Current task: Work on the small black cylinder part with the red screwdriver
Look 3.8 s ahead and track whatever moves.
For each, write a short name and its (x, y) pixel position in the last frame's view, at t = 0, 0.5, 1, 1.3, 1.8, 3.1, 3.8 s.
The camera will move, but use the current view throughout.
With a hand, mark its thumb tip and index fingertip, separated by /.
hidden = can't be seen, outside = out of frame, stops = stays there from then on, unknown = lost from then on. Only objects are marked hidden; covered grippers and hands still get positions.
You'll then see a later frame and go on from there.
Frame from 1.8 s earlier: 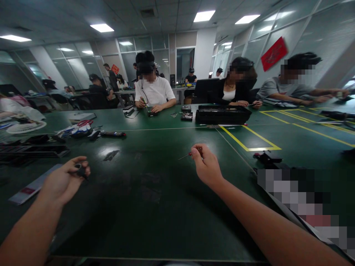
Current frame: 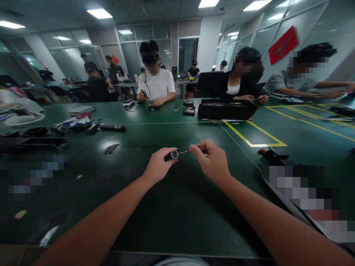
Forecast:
small black cylinder with silver rim: (171, 156) (170, 155) (171, 156) (171, 155) (171, 157) (174, 155) (184, 166)
red screwdriver: (190, 151) (188, 150) (190, 153) (189, 153) (188, 153) (199, 141) (199, 141)
left hand: (176, 160)/(178, 149) (174, 159)/(176, 149) (175, 160)/(178, 150) (174, 159)/(177, 150) (175, 161)/(178, 152) (179, 159)/(180, 150) (190, 175)/(191, 168)
right hand: (192, 146)/(195, 153) (190, 150)/(188, 149) (192, 147)/(186, 146) (192, 147)/(186, 147) (191, 148)/(187, 146) (204, 138)/(202, 137) (203, 138)/(200, 138)

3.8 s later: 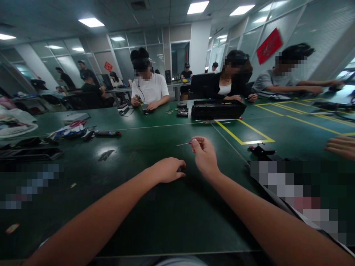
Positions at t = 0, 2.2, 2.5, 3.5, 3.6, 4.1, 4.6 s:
small black cylinder with silver rim: (178, 168) (30, 196) (28, 197) (30, 196) (30, 196) (97, 161) (161, 153)
left hand: (184, 176)/(185, 169) (29, 193)/(34, 184) (31, 194)/(33, 184) unknown
right hand: (194, 139)/(191, 139) (190, 141)/(188, 143) (190, 141)/(188, 143) (190, 141)/(188, 143) (189, 142)/(187, 143) stops

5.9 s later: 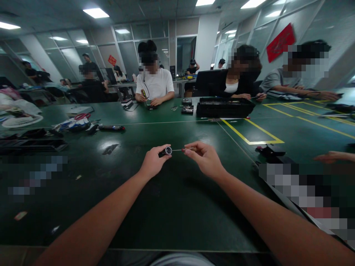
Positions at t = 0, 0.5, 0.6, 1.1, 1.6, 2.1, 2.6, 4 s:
small black cylinder with silver rim: (166, 151) (166, 152) (166, 152) (167, 153) (167, 153) (166, 152) (168, 153) (185, 170)
red screwdriver: (184, 150) (180, 157) (180, 154) (184, 151) (185, 152) (185, 152) (187, 150) (195, 140)
left hand: (169, 156)/(170, 145) (169, 156)/(171, 146) (169, 156)/(171, 146) (170, 157)/(172, 146) (170, 157)/(173, 147) (169, 157)/(172, 147) (172, 158)/(174, 148) (194, 178)/(193, 164)
right hand: (185, 151)/(183, 149) (178, 162)/(179, 161) (181, 153)/(184, 159) (185, 146)/(191, 157) (187, 145)/(183, 151) (187, 147)/(183, 144) (192, 145)/(190, 146) (199, 138)/(196, 137)

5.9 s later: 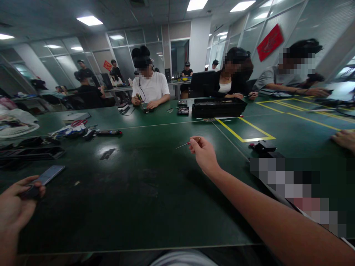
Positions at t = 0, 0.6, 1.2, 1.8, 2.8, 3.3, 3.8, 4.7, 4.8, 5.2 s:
small black cylinder with silver rim: hidden (30, 192) (73, 173) (165, 146) (170, 155) (171, 156) (168, 154) (168, 155) (166, 153) (172, 156)
red screwdriver: (189, 143) (189, 143) (189, 144) (188, 152) (184, 150) (183, 150) (183, 151) (184, 150) (185, 146) (193, 144)
right hand: (190, 139)/(189, 140) (191, 139)/(188, 140) (190, 140)/(188, 140) (186, 141)/(189, 150) (183, 145)/(191, 152) (184, 147)/(183, 150) (187, 148)/(182, 149) (187, 145)/(185, 141) (188, 142)/(188, 141) (199, 135)/(196, 141)

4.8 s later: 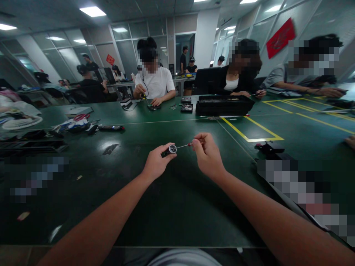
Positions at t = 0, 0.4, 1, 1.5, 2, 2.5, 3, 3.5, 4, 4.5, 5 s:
small black cylinder with silver rim: (170, 150) (176, 153) (173, 154) (174, 154) (173, 154) (175, 154) (175, 155) (174, 154) (175, 154) (173, 153) (172, 154)
red screwdriver: (190, 144) (198, 142) (192, 145) (193, 147) (192, 146) (198, 144) (195, 143) (194, 144) (194, 143) (191, 145) (190, 146)
right hand: (193, 140)/(193, 139) (205, 132)/(201, 139) (193, 139)/(194, 144) (196, 139)/(194, 143) (196, 140)/(193, 138) (205, 133)/(201, 140) (200, 135)/(197, 139) (195, 137)/(195, 140) (194, 135)/(197, 141) (191, 140)/(194, 143) (193, 141)/(188, 141)

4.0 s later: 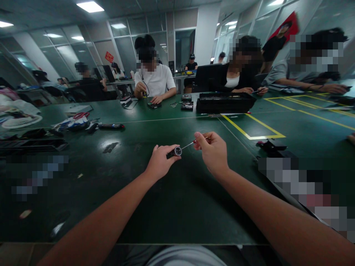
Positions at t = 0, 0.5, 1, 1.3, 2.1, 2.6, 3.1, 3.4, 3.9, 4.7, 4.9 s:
right hand: (195, 133)/(198, 139) (192, 137)/(195, 141) (194, 139)/(189, 139) (195, 137)/(189, 136) (199, 133)/(196, 137) (196, 134)/(193, 139) (193, 137)/(191, 143) (193, 138)/(191, 144) (202, 131)/(199, 138) (196, 133)/(194, 138) (192, 135)/(197, 143)

